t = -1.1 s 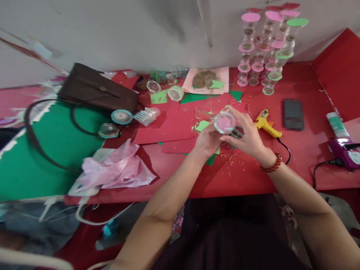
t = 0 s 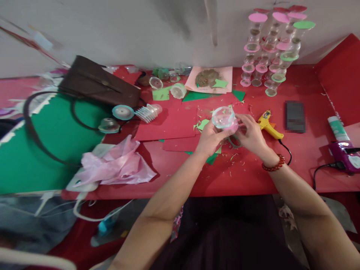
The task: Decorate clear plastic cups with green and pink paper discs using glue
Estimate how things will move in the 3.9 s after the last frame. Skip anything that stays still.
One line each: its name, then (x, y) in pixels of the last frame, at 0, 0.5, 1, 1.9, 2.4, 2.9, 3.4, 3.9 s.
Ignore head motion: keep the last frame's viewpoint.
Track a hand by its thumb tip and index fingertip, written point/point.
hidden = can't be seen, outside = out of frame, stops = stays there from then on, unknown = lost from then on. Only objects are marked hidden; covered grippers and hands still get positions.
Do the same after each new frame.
clear plastic cup piece with pink disc: (224, 120) (228, 125) (228, 125) (231, 127) stops
left hand: (237, 130)/(229, 118) (227, 130)/(223, 121) (226, 131)/(223, 122) (237, 136)/(231, 123) (240, 139)/(233, 121) (231, 134)/(233, 130) (236, 134)/(228, 133) (235, 138)/(226, 117)
right hand: (237, 128)/(231, 118) (233, 126)/(243, 120) (239, 124)/(239, 123) (241, 122)/(244, 126) (239, 123)/(244, 127) (239, 122)/(241, 128) (244, 117)/(245, 120) (247, 116)/(241, 114)

